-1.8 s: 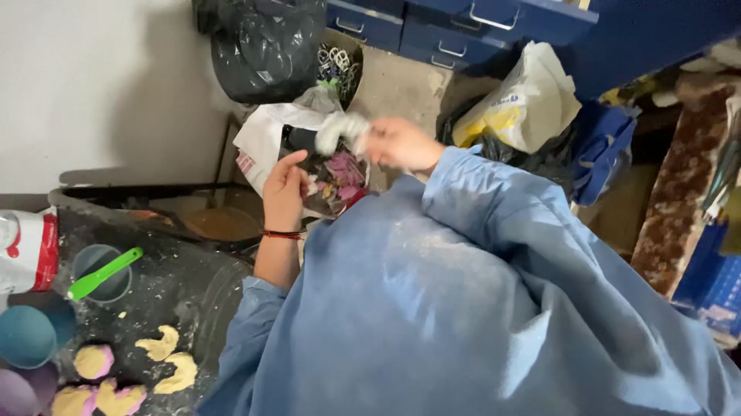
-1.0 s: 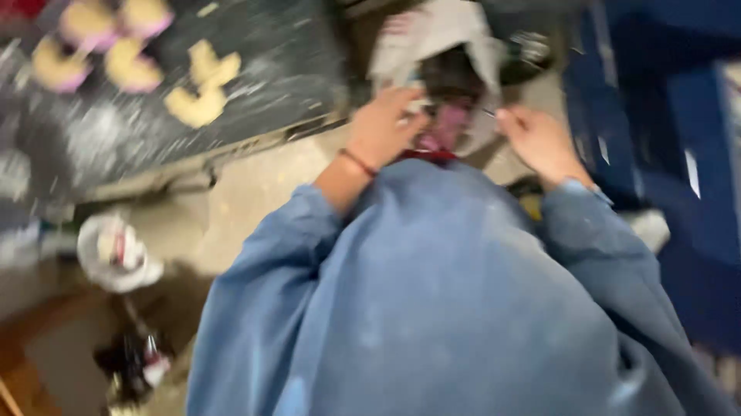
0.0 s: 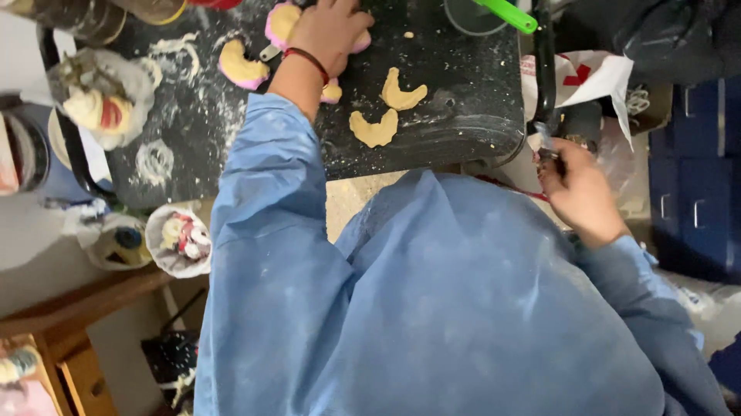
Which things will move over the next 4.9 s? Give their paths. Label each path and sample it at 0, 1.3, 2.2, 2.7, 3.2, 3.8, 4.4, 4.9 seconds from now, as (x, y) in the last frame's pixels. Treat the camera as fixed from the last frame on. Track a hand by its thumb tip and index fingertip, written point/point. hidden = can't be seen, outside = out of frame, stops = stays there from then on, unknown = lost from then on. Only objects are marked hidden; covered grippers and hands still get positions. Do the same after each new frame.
yellow round plaster dental cast: hidden (540, 137) (668, 185) (713, 194) (690, 169) (712, 164) (708, 178) (696, 187)
pink impression material: (361, 42) (569, 151) (718, 184) outside outside outside outside outside
metal knife: (545, 147) (454, 111) stops
left hand: (341, 42)/(369, 21) (546, 180)/(582, 105) (671, 208)/(725, 171) outside outside (734, 222)/outside (699, 223)/outside (703, 234)/outside
right hand: (547, 166)/(547, 144) (599, 127)/(568, 157) outside/(687, 171) outside/(736, 172) outside/(716, 154) outside outside outside/(739, 166)

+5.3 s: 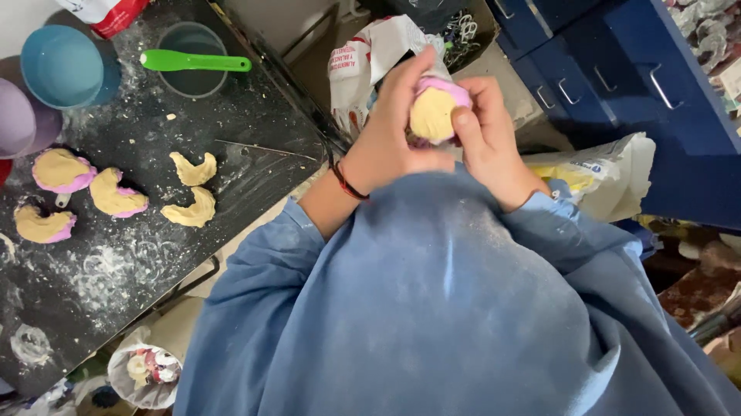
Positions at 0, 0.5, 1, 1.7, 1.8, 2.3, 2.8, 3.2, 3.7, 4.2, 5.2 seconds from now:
yellow round plaster dental cast: (432, 114) (433, 130) (437, 129) (436, 137) (432, 132) (439, 128) (430, 135) (417, 146) (421, 113) (420, 128) (418, 148)
pink impression material: (449, 91) (444, 112) (448, 108) (448, 115) (443, 111) (452, 117) (450, 124) (436, 134) (443, 104) (444, 123) (437, 135)
left hand: (456, 167)/(428, 53) (440, 141)/(432, 105) (441, 138)/(434, 104) (440, 137)/(432, 105) (441, 134)/(431, 96) (450, 142)/(449, 99) (453, 149)/(441, 114) (440, 157)/(422, 129) (431, 138)/(421, 93) (441, 162)/(416, 101) (437, 176)/(419, 123)
right hand: (462, 112)/(456, 95) (449, 119)/(458, 119) (447, 129)/(455, 120) (456, 114)/(452, 121) (469, 95)/(443, 103) (467, 98)/(448, 122) (469, 109)/(440, 108) (453, 124)/(426, 129) (455, 97)/(434, 129) (462, 105)/(432, 160) (433, 159)/(425, 156)

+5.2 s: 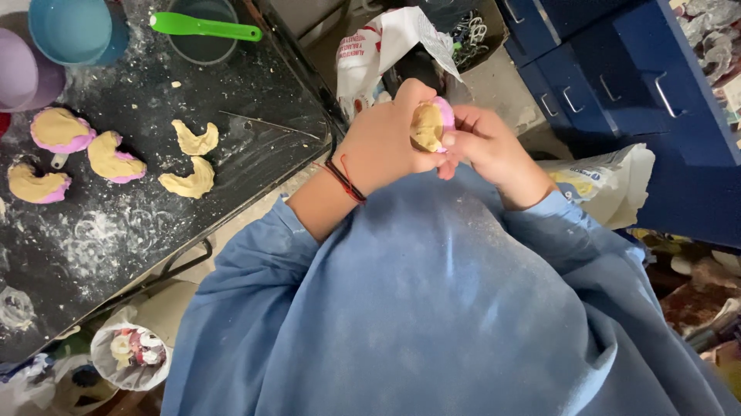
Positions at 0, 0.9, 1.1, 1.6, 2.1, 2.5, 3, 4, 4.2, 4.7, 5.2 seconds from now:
yellow round plaster dental cast: (426, 126) (406, 90) (407, 88) (180, 95) (146, 113) stops
pink impression material: (446, 116) (488, 103) (476, 108) (416, 112) (275, 144) (193, 155) (209, 149) (479, 124) (488, 126) (467, 99) (471, 109)
white perforated impression tray: hidden (466, 100) (456, 104) (397, 101) (265, 120) (182, 131) (201, 121) (489, 97) (500, 100) (482, 66) (473, 61)
metal knife: (273, 126) (273, 126) (273, 126) (273, 126) (273, 126) (287, 114) (308, 97) (496, 132) (495, 130) (478, 118) hidden
left hand: (443, 157)/(428, 102) (426, 104)/(409, 73) (429, 124)/(414, 62) (181, 97)/(160, 87) (147, 120)/(135, 100) (178, 154)/(204, 134) (184, 141)/(226, 116) (486, 102)/(500, 102) (499, 104)/(515, 98) (464, 51)/(493, 91) (461, 29)/(465, 50)
right hand: (440, 139)/(432, 138) (529, 64)/(480, 99) (500, 67)/(473, 98) (422, 94)/(419, 99) (287, 146)/(283, 136) (210, 138)/(217, 137) (311, 128)/(291, 105) (524, 135)/(543, 150) (516, 137)/(532, 152) (458, 116)/(496, 138) (460, 120)/(511, 143)

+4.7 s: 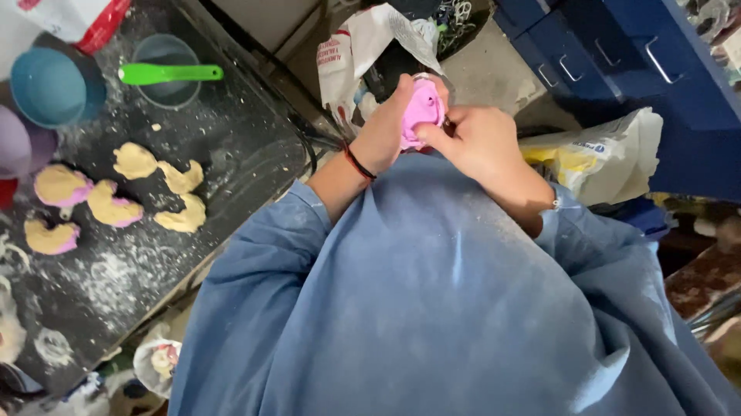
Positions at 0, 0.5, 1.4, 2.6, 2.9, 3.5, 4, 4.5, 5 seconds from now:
pink impression material: (421, 114) (431, 120) (375, 107) (404, 101) (395, 101) (383, 90) (387, 96) (383, 92) (398, 97)
white perforated impression tray: (427, 83) (415, 82) (390, 80) (416, 82) (412, 79) (390, 64) (388, 68) (394, 64) (407, 68)
metal knife: (447, 122) hidden hidden (430, 105) (420, 104) (425, 66) (422, 80) (414, 83) (444, 58)
left hand: (406, 73)/(444, 105) (397, 53)/(418, 62) (392, 70)/(418, 83) (408, 55)/(429, 51) (412, 52)/(428, 70) (377, 35)/(409, 41) (364, 41)/(402, 43) (377, 34)/(406, 38) (384, 50)/(411, 47)
right hand: (417, 130)/(461, 145) (421, 133)/(475, 150) (411, 111)/(437, 117) (406, 116)/(453, 120) (400, 112)/(448, 114) (435, 73)/(431, 63) (386, 96)/(425, 102) (395, 93)/(426, 114) (406, 64)/(418, 80)

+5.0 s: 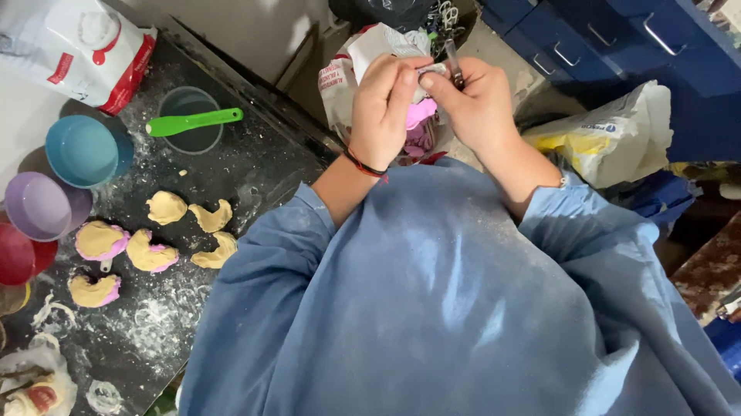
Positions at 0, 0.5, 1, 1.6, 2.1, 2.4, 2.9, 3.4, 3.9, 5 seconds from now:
white perforated impression tray: (426, 82) (425, 80) (427, 82) (425, 87) (414, 86) (411, 76) (377, 68) (408, 83) (413, 90) (416, 99)
metal knife: (454, 65) (457, 75) (460, 78) (465, 82) (444, 83) (437, 86) (427, 91) (418, 95) (416, 108) (438, 93)
left hand: (407, 70)/(430, 62) (409, 78)/(423, 63) (406, 77)/(425, 62) (407, 82)/(424, 71) (400, 68)/(392, 99) (394, 55)/(396, 86) (356, 37)/(374, 31) (393, 52)/(396, 78) (400, 64)/(397, 94) (397, 74)/(406, 94)
right hand: (422, 78)/(436, 91) (444, 92)/(430, 85) (438, 87)/(440, 98) (445, 89)/(436, 88) (433, 128)/(448, 95) (398, 126)/(433, 114) (405, 127)/(437, 132) (398, 122)/(444, 107) (406, 119)/(445, 116) (442, 104)/(440, 109)

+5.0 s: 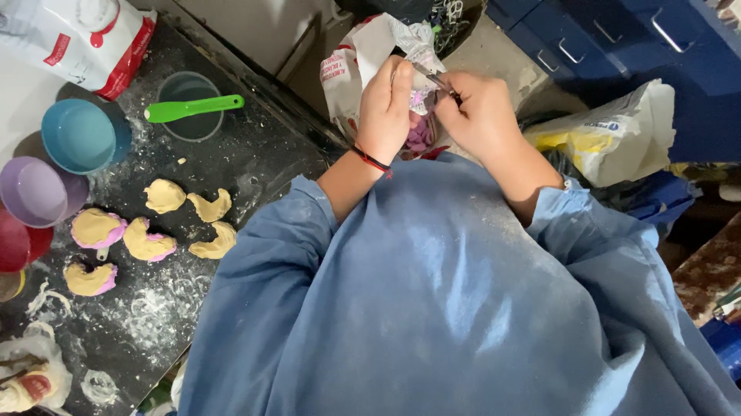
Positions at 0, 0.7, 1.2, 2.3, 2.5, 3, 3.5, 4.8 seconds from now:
white perforated impression tray: (421, 90) (437, 86) (422, 98) (431, 103) (424, 95) (456, 128) hidden hidden
metal knife: (443, 86) (490, 66) hidden (485, 71) (464, 76) (496, 110) (644, 86) (226, 171)
left hand: (402, 64)/(411, 85) (398, 73)/(417, 41) (425, 99)/(440, 73) (427, 107)/(436, 95) (414, 97)/(421, 90) (453, 125)/(447, 106) (446, 130)/(457, 126) (153, 249)/(149, 216)
right hand: (447, 96)/(445, 102) (456, 79)/(467, 85) (435, 100)/(431, 70) (456, 72)/(457, 81) (451, 91)/(449, 88) (470, 116)/(475, 122) outside/(687, 7) (274, 185)/(240, 169)

